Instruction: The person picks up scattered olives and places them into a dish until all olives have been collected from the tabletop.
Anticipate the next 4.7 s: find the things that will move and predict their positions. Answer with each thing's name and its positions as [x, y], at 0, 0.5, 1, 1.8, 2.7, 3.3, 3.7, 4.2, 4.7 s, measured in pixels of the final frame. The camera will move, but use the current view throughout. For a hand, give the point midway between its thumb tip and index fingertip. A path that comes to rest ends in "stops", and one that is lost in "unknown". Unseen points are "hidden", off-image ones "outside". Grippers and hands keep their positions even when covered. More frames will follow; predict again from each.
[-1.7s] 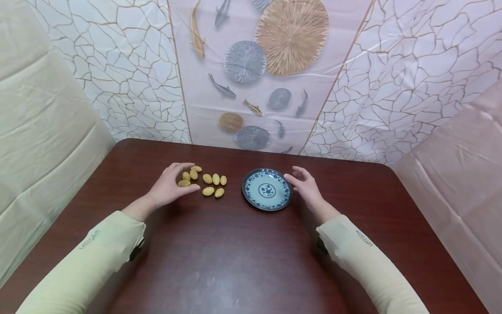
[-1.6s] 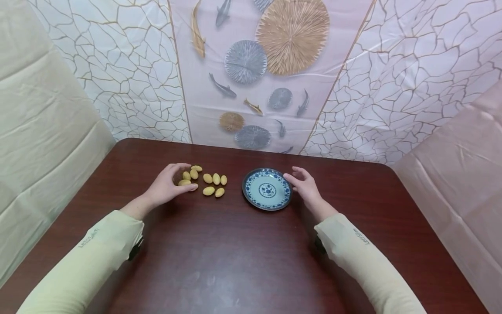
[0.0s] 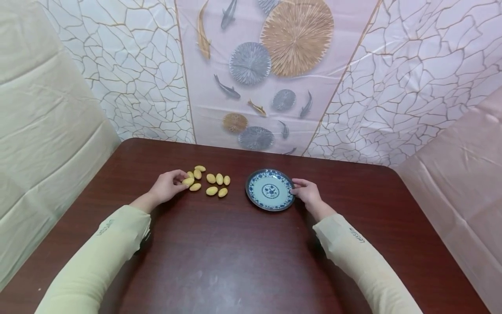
yellow olive: [188, 181] [198, 175] [213, 169] [255, 170] [274, 192] stops
left hand: [194, 182] [203, 175] [219, 170] [260, 171] [280, 193] [276, 188] [252, 172] [210, 171] [200, 182]

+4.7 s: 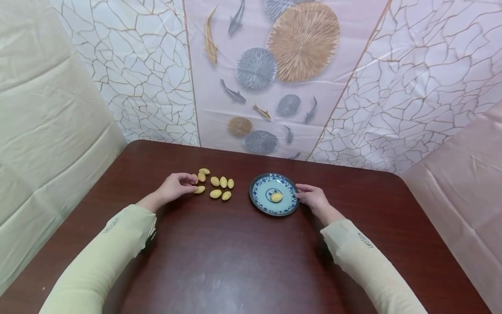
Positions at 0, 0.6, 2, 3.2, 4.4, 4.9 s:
yellow olive: [200, 189] [200, 189] [214, 175] [255, 177] [274, 192] [272, 194]
left hand: [204, 184] [205, 189] [219, 174] [261, 177] [279, 191] [277, 188]

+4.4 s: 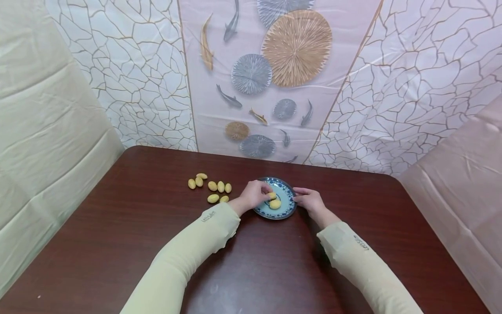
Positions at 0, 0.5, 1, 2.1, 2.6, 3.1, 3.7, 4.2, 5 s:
yellow olive: [213, 198] [213, 198] [213, 198] [213, 197] [214, 198] [214, 197] [215, 189] [225, 184] [251, 185]
left hand: [276, 194] [274, 191] [254, 178] [219, 196] [219, 198] [220, 197] [221, 189] [230, 185] [256, 185]

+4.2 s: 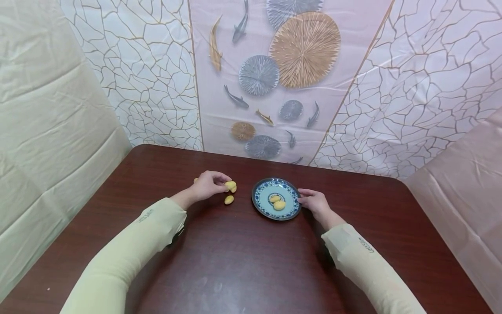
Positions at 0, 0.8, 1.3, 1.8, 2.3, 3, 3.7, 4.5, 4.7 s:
yellow olive: [231, 184] [256, 185] [268, 187] [273, 193] stops
left hand: [236, 185] [261, 186] [274, 188] [279, 192] [277, 190] [234, 164] [205, 173] [205, 181] [205, 181]

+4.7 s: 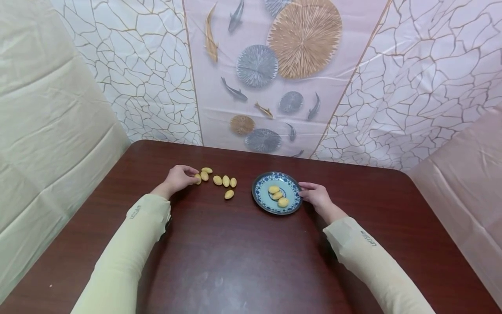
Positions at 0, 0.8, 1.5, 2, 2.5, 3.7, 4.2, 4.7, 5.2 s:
yellow olive: [198, 179] [208, 167] [237, 166] [257, 169] [268, 175] [268, 185] stops
left hand: [204, 176] [214, 165] [243, 163] [262, 167] [274, 175] [275, 180] [253, 164] [226, 160] [211, 169]

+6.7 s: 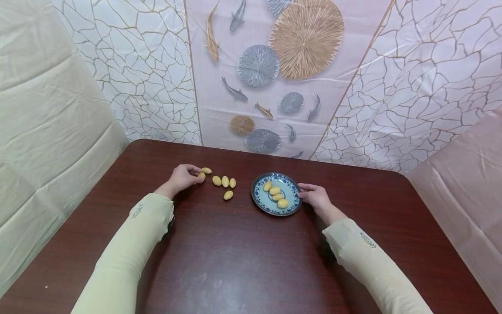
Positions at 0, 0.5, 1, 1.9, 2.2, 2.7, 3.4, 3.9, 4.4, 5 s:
yellow olive: [202, 177] [206, 172] [216, 170] [250, 180] [259, 186] [266, 192] stops
left hand: [208, 175] [212, 170] [223, 168] [257, 178] [265, 184] [271, 192] [264, 177] [228, 162] [214, 167] [214, 171]

